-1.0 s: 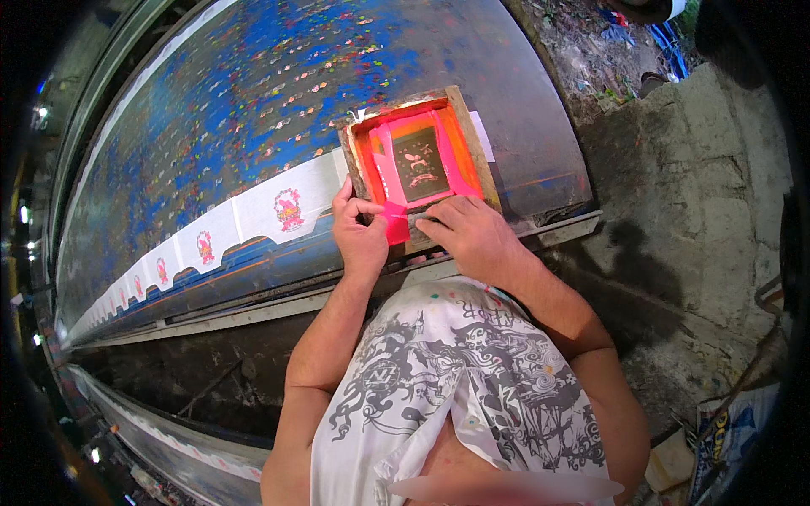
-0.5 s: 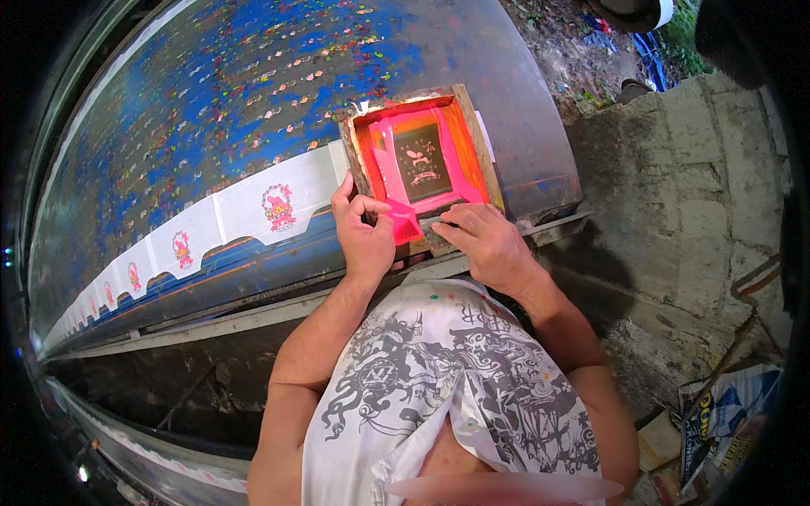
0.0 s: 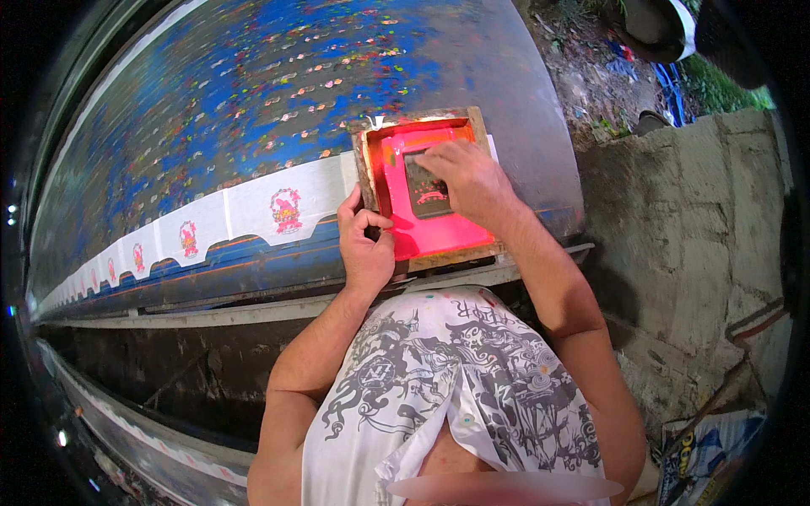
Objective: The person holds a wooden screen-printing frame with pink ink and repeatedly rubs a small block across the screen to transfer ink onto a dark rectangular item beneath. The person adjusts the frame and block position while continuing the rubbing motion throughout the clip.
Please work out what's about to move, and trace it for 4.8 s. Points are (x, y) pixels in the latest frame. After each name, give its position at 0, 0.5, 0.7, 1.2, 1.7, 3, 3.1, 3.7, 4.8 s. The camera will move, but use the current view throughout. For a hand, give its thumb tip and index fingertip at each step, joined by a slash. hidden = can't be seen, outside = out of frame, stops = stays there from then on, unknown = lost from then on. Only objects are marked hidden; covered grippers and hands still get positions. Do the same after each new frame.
wooden screen-printing frame: (428, 190) (426, 190) (427, 186) (433, 181) (583, 247) (543, 167) (542, 169) (499, 147) outside
small gray squeegee block: (430, 170) (429, 196) (435, 235) (450, 247) (566, 305) (575, 206) (574, 207) (547, 170) outside
left hand: (385, 227)/(387, 227) (385, 226)/(388, 225) (386, 225)/(385, 223) (394, 219)/(389, 218) (537, 273)/(537, 272) (542, 220)/(545, 220) (544, 225)/(547, 225) (523, 198)/(526, 201) outside
right hand: (444, 178)/(421, 160) (441, 209)/(419, 192) (451, 248)/(426, 233) (496, 255)/(501, 232) (626, 272)/(604, 256) (578, 136)/(559, 147) (574, 136)/(555, 149) (522, 103)/(508, 123) outside

